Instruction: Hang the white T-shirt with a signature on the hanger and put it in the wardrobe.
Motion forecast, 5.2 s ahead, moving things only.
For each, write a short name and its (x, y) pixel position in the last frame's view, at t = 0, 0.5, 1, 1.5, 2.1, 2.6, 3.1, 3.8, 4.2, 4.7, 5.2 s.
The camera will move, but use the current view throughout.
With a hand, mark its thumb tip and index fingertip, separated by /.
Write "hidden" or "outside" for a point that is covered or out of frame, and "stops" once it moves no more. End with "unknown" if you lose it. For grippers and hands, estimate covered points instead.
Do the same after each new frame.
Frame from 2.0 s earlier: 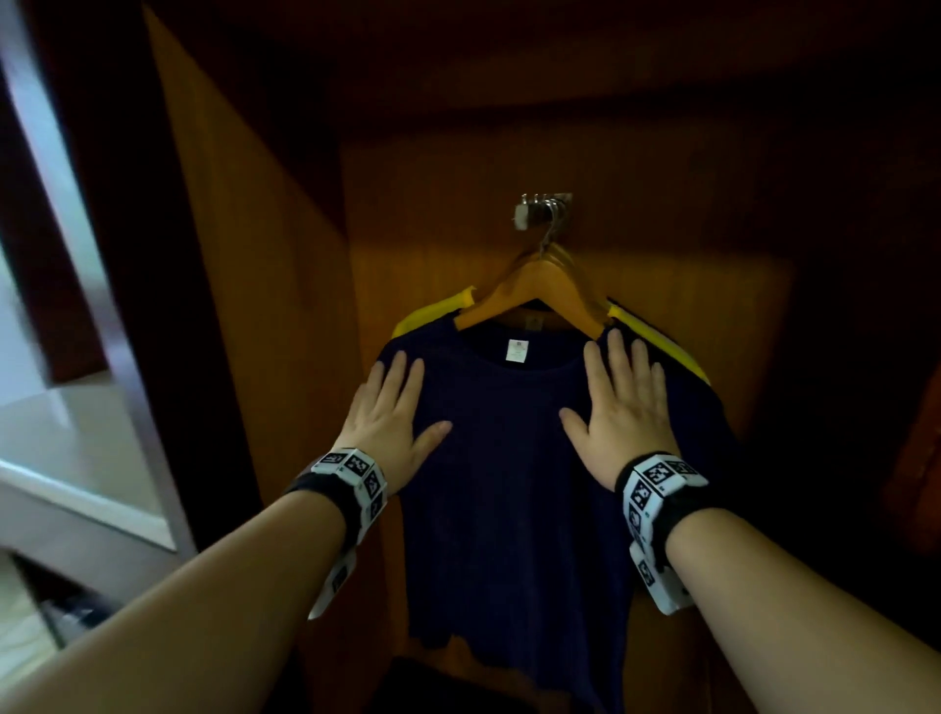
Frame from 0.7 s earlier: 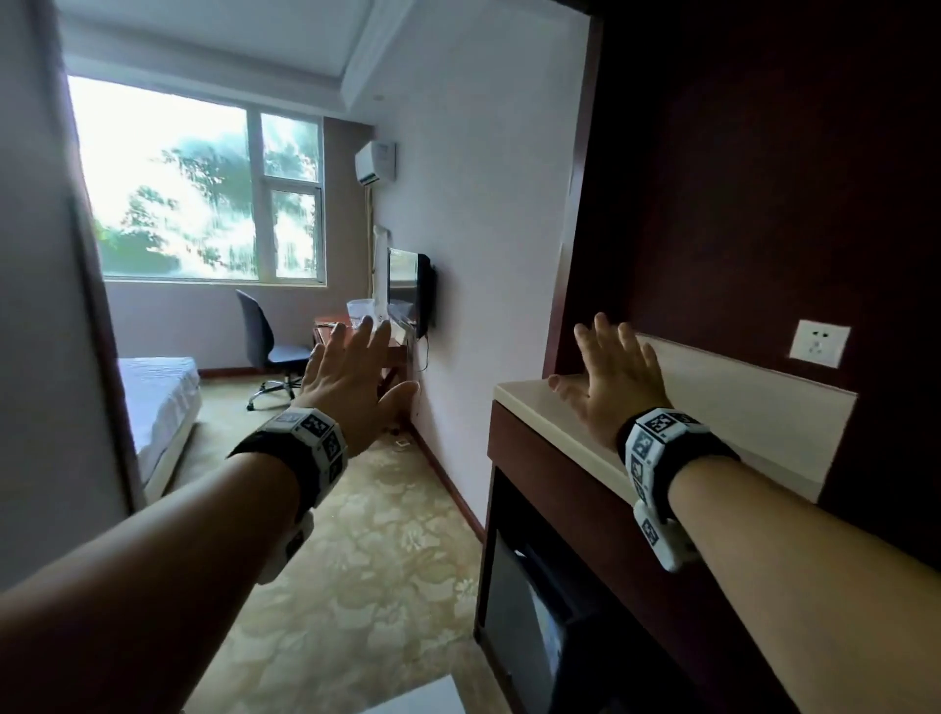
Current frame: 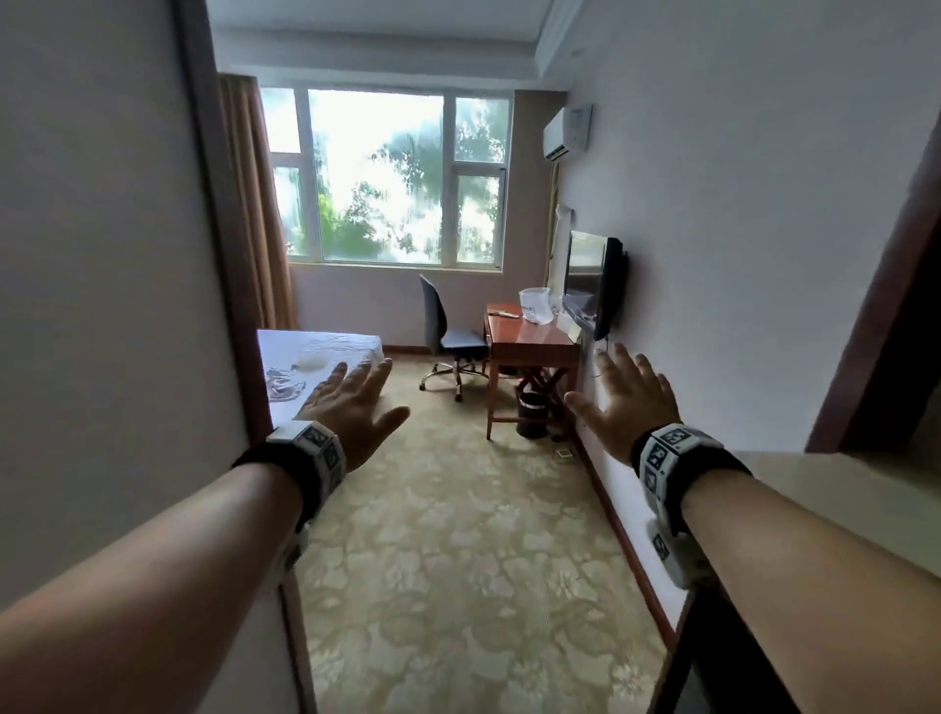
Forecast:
left hand: (409, 405)/(384, 355) (353, 347)/(330, 325) (358, 342)/(339, 328) (345, 317)/(323, 308) (336, 276)/(315, 271) (327, 282)/(309, 275) (312, 294)/(296, 279) (297, 302)/(280, 296) (291, 306)/(275, 303) (290, 331)/(281, 335) (297, 349)/(292, 356)
right hand: (572, 390)/(601, 346) (452, 320)/(475, 296) (428, 329)/(443, 313) (402, 308)/(409, 296) (380, 276)/(388, 266) (371, 279)/(377, 270) (350, 286)/(353, 280) (333, 293)/(333, 286) (321, 298)/(318, 293) (319, 325)/(315, 322) (317, 341)/(313, 341)

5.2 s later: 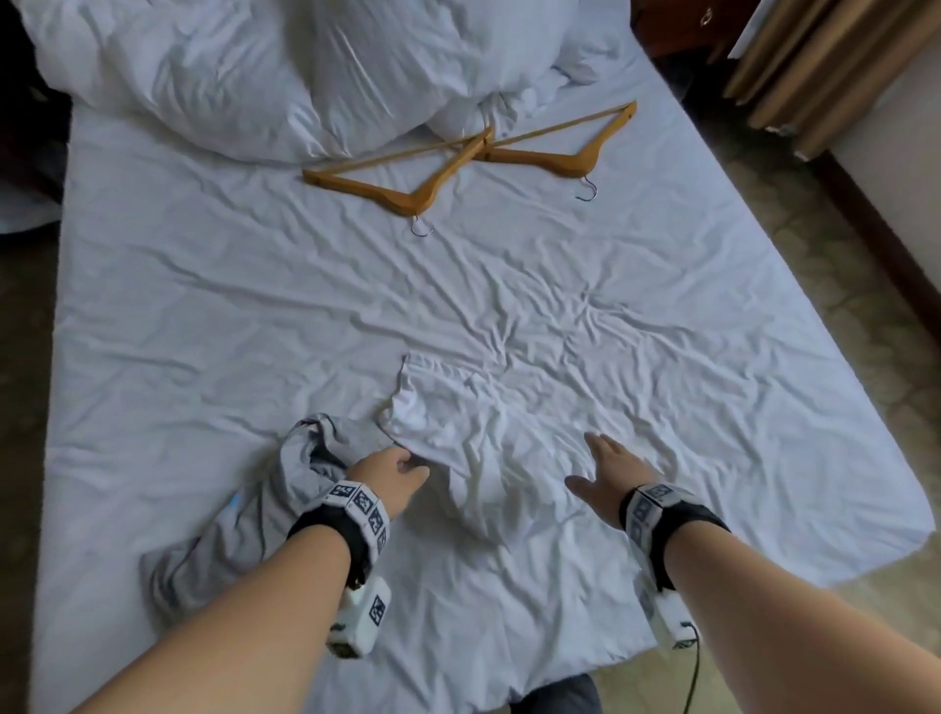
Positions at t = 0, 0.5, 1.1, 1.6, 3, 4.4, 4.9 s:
white T-shirt with a signature: (485, 452) (497, 453) (497, 448) (496, 382) (450, 390) (564, 300) (550, 308)
left hand: (424, 469)/(407, 457) (490, 467)/(468, 478) (494, 436)/(481, 446) (459, 349)/(471, 345) (385, 283)/(387, 250) (464, 20)/(495, 16) (639, 152)/(612, 87)
right hand: (569, 472)/(589, 427) (583, 468)/(601, 440) (563, 460)/(575, 435) (522, 355)/(520, 341) (453, 427)/(453, 390) (630, 244)/(627, 215) (634, 57)/(613, 92)

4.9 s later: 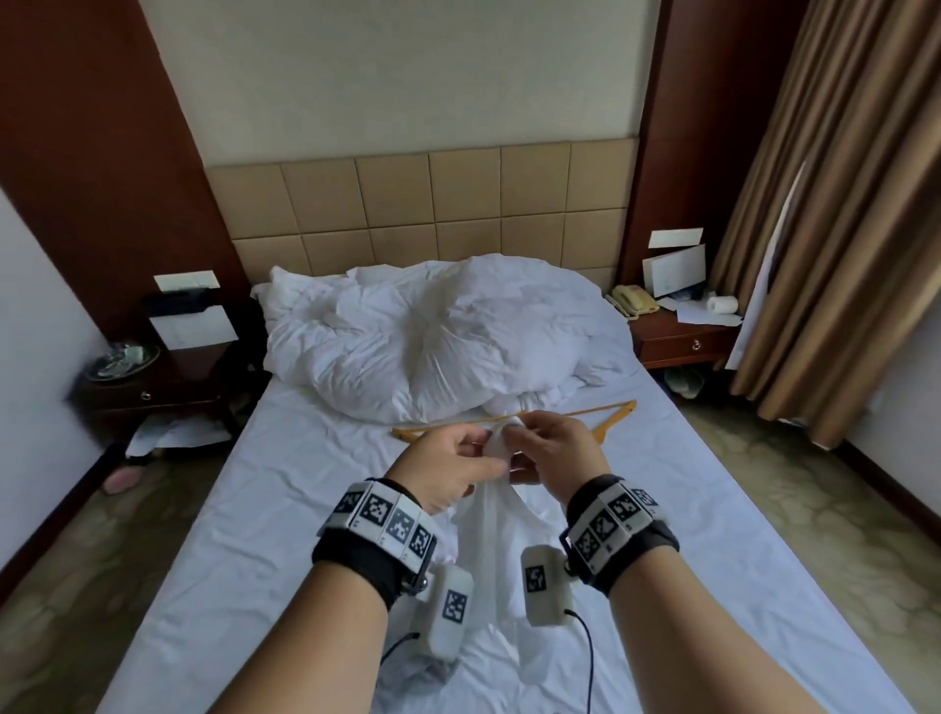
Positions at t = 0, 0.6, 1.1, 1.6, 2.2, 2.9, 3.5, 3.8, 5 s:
white T-shirt with a signature: (493, 530) (484, 525) (494, 539) (573, 675) outside outside outside outside outside
left hand: (505, 463)/(502, 438) (476, 387)/(483, 388) (463, 444)/(461, 447) (581, 530)/(565, 525) outside outside outside (872, 427)/(870, 441) (909, 368)/(927, 389)
right hand: (508, 430)/(504, 439) (519, 475)/(518, 476) (573, 463)/(568, 462) (696, 519)/(687, 523) outside outside outside outside outside

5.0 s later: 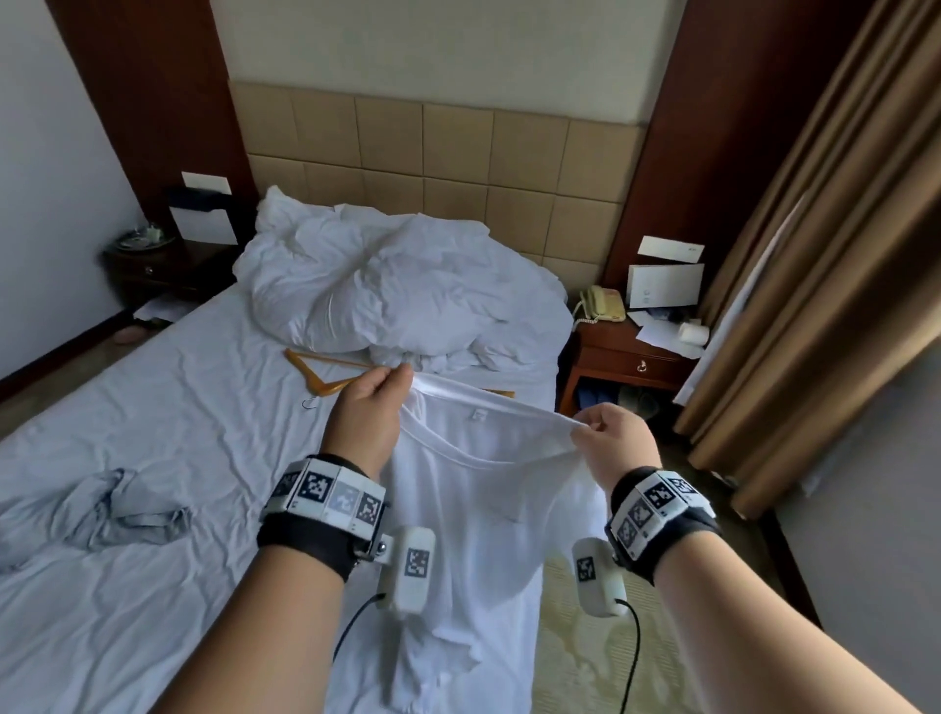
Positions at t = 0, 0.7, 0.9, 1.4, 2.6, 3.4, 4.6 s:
white T-shirt with a signature: (473, 537) (548, 497) (548, 489) (510, 428) (478, 428) (469, 427) (475, 437)
wooden hanger: (500, 393) (500, 393) (500, 393) (500, 393) (500, 393) (500, 393) (443, 354)
left hand: (404, 362)/(413, 387) (508, 423)/(492, 437) (485, 410)/(481, 418) (432, 375)/(437, 370) (418, 408)/(419, 411) (415, 423)/(418, 426) (418, 435)/(419, 442)
right hand: (576, 431)/(573, 429) (576, 424)/(572, 424) (573, 399)/(571, 399) (524, 343)/(527, 348) (459, 383)/(475, 394) (459, 402)/(452, 400) (467, 413)/(460, 410)

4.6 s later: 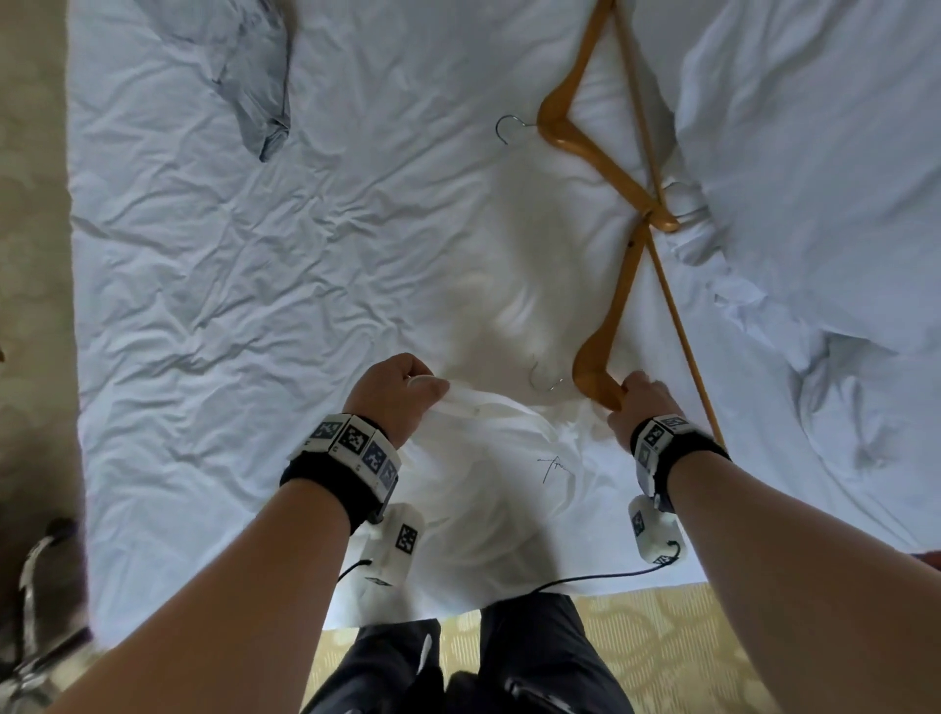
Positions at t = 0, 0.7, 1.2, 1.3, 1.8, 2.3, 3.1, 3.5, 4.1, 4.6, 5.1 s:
white T-shirt with a signature: (485, 501) (278, 565) hidden hidden hidden hidden hidden hidden (132, 498) (159, 592) (93, 706)
wooden hanger: (606, 365) (701, 354) hidden hidden hidden hidden hidden hidden hidden hidden hidden
left hand: (444, 381)/(430, 392) (275, 403)/(291, 373) unknown
right hand: (619, 413)/(625, 394) (684, 395)/(680, 415) unknown

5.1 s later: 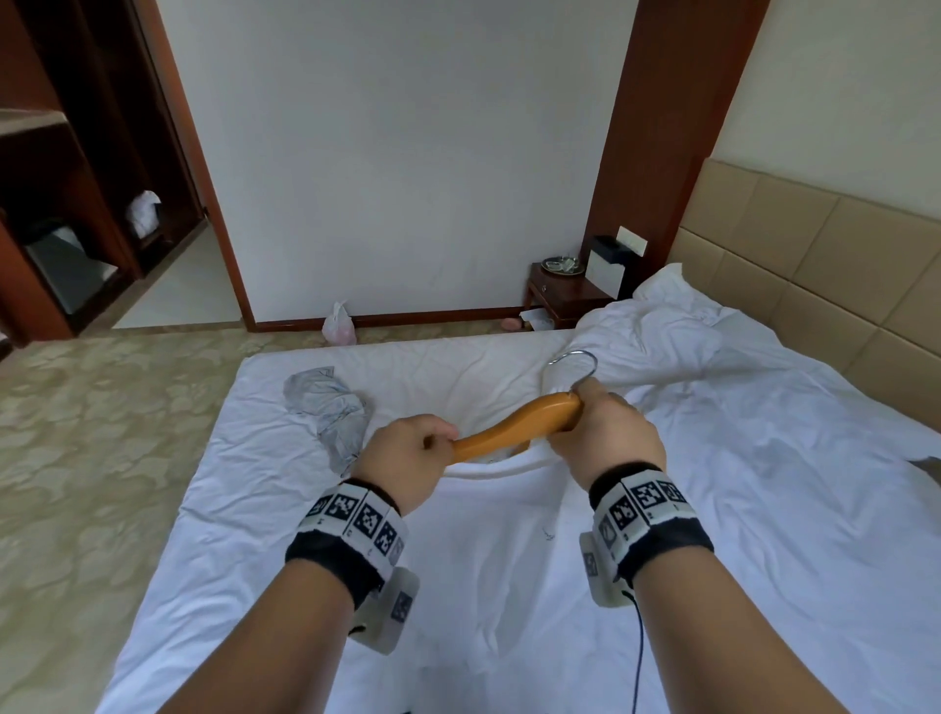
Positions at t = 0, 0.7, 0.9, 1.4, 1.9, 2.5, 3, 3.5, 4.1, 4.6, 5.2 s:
white T-shirt with a signature: (485, 567) (483, 559) (479, 565) (465, 538) (460, 556) (473, 567) (461, 568) (453, 553) (457, 569) (424, 594) (354, 628)
wooden hanger: (544, 417) (479, 404) (471, 407) (437, 386) (420, 383) (470, 405) (489, 382) (481, 367) (479, 355) (441, 368) (359, 339)
left hand: (441, 438)/(462, 430) (455, 427)/(450, 431) (451, 427)/(444, 432) (416, 404)/(410, 414) (407, 402)/(395, 412) (426, 441)/(431, 402) (349, 444)/(357, 433) (314, 431)/(303, 406) (371, 423)/(368, 404) (340, 443)/(324, 425) (266, 441)/(243, 408)
right hand: (565, 428)/(567, 399) (566, 428)/(556, 407) (556, 429)/(547, 426) (612, 437)/(595, 406) (631, 459)/(621, 450) (495, 423)/(510, 428) (510, 405)/(521, 411) (508, 384)/(518, 378) (502, 378)/(521, 378) (467, 395)/(497, 387) (396, 368)/(429, 351)

